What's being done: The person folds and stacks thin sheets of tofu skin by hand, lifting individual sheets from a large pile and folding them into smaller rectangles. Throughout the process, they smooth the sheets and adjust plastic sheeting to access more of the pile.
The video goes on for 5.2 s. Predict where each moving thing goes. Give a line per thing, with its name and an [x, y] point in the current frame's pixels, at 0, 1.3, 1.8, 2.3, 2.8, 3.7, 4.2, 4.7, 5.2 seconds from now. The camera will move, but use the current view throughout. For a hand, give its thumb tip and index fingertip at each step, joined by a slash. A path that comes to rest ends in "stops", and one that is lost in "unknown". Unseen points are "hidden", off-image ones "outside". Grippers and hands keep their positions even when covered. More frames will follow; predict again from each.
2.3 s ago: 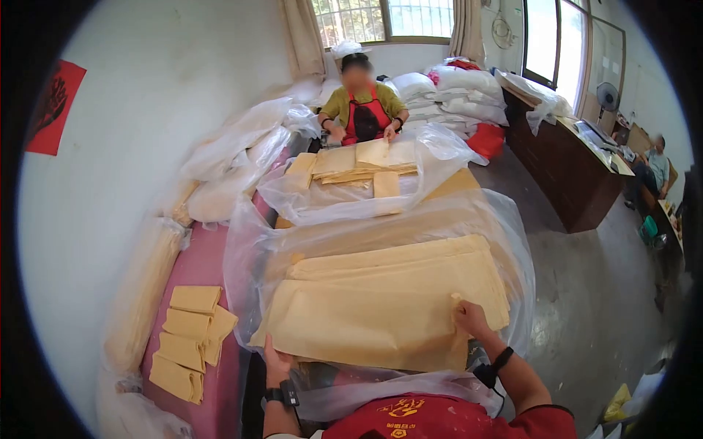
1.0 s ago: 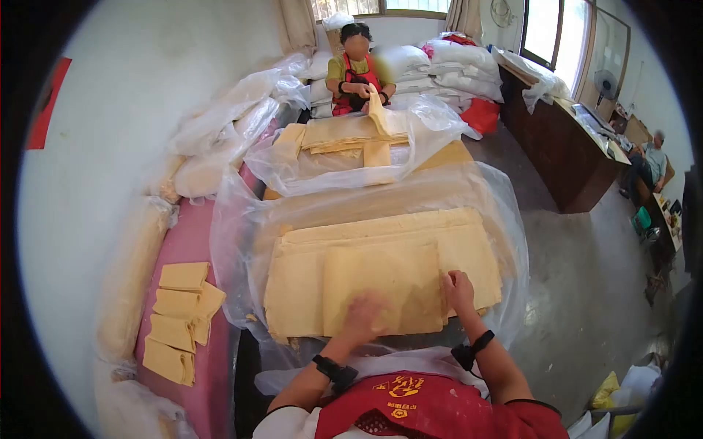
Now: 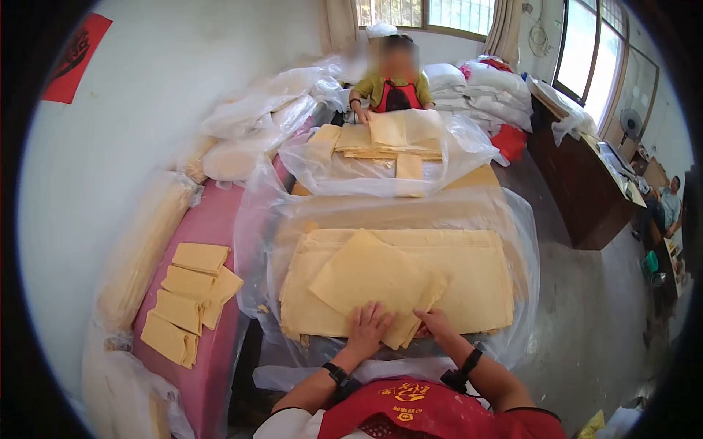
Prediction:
yellow tofu skin sheet: [376, 285] [363, 300] [367, 308] [366, 309] [306, 266] [203, 261] stops
left hand: [382, 341]/[393, 314] [343, 337]/[340, 330] [361, 309]/[362, 291] [354, 302]/[348, 287] [286, 297]/[280, 290] [289, 310]/[283, 302] [293, 308]/[291, 301] [290, 311]/[288, 298] [284, 313]/[287, 307]
right hand: [418, 310]/[419, 313] [391, 328]/[394, 323] [397, 295]/[402, 293] [381, 319]/[379, 294] [404, 309]/[405, 288] [404, 310]/[402, 292] [309, 307]/[313, 303] [300, 299]/[304, 304] [466, 275]/[455, 276]

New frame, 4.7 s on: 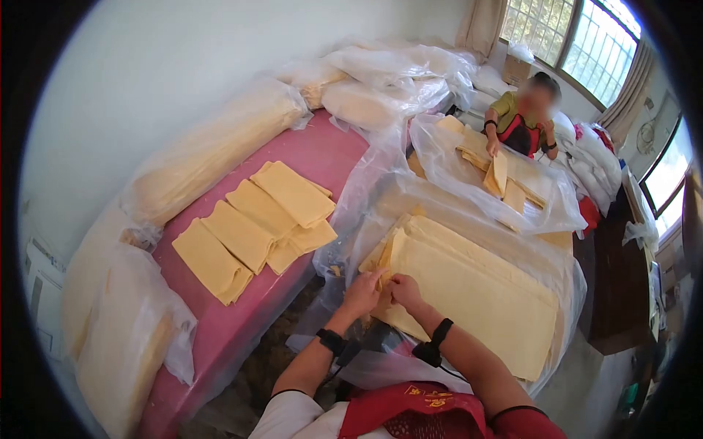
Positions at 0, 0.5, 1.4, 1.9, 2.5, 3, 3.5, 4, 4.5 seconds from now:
yellow tofu skin sheet: [467, 299] [471, 305] [517, 326] [566, 332] [591, 333] [562, 297] [483, 308] [476, 313] [481, 321]
left hand: [376, 290]/[380, 276] [362, 287]/[368, 282] [454, 321]/[466, 299] [479, 342]/[488, 314] [492, 343]/[517, 333] [486, 302]/[483, 285] [405, 257]/[415, 256] [465, 339]/[488, 328] [467, 358]/[485, 339]
right hand: [390, 281]/[391, 287] [538, 326]/[530, 322] [560, 348]/[555, 337] [659, 318]/[656, 306] unknown

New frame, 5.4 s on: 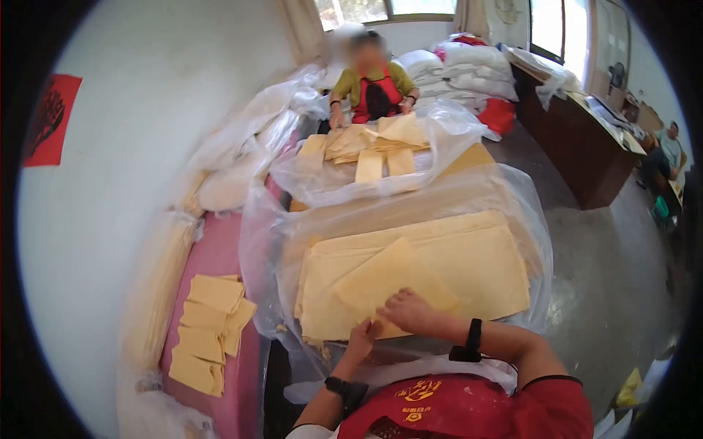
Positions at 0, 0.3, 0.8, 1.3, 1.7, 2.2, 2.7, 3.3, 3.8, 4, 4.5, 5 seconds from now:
yellow tofu skin sheet: [393, 285] [387, 288] [378, 290] [391, 302] [386, 296] [393, 297] [314, 278] [219, 284] stops
left hand: [377, 329]/[376, 323] [360, 311]/[363, 306] [350, 321]/[350, 316] [367, 336]/[366, 326] [362, 297]/[359, 288] [376, 294]/[370, 284] [290, 298]/[287, 295] [317, 313]/[306, 306] [332, 298]/[322, 292] [340, 297]/[327, 289] [334, 300]/[324, 292] [336, 307]/[333, 307]
right hand: [392, 323]/[387, 316] [409, 322]/[397, 302] [406, 312]/[392, 301] [421, 321]/[421, 315] [413, 281]/[418, 276] [401, 302]/[403, 276] [418, 301]/[417, 278] [411, 321]/[405, 299] [377, 329]/[371, 303] [347, 318]/[347, 298] [355, 298]/[347, 306] [351, 304]/[350, 312]

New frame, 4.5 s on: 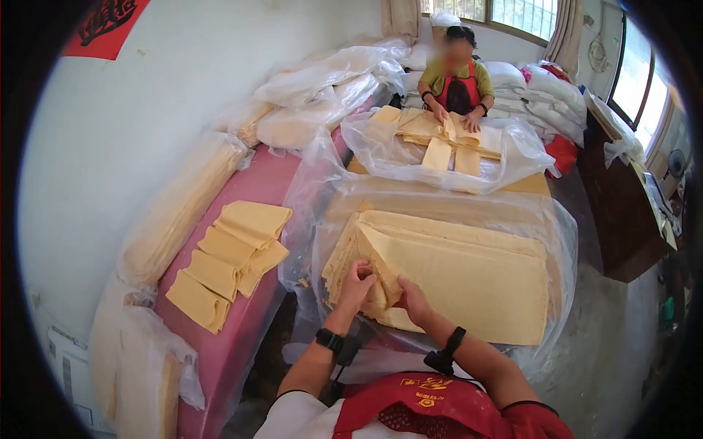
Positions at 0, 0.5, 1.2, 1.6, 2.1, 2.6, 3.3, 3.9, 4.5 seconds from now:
yellow tofu skin sheet: [450, 283] [451, 285] [454, 270] [556, 289] [459, 264] [472, 275] [448, 294] [442, 284] [442, 290]
left hand: [377, 273]/[368, 261] [375, 280]/[370, 279] [404, 296]/[404, 274] [413, 301]/[410, 273] [413, 275]/[414, 262] [394, 240]/[406, 237] [355, 273]/[363, 268] [418, 275]/[423, 250] [453, 339]/[468, 315]
right hand: [398, 277]/[386, 283] [392, 282]/[387, 289] [467, 284]/[459, 280] [654, 257]/[644, 245] [433, 293]/[437, 276] [475, 315]/[481, 297] [531, 302]/[538, 292] [507, 288]/[508, 294] [499, 295]/[497, 299]

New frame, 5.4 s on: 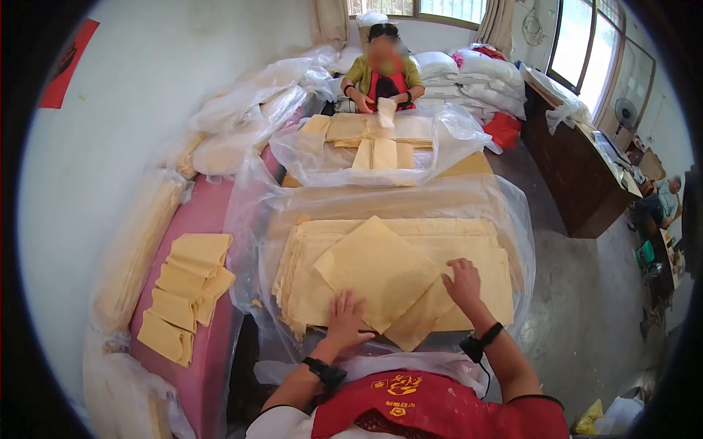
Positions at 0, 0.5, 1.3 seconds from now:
left hand: [370, 330]/[365, 297] [383, 324]/[393, 307] [395, 328]/[406, 314]
right hand: [446, 275]/[453, 263] [437, 276]/[442, 258] [443, 276]/[432, 270]

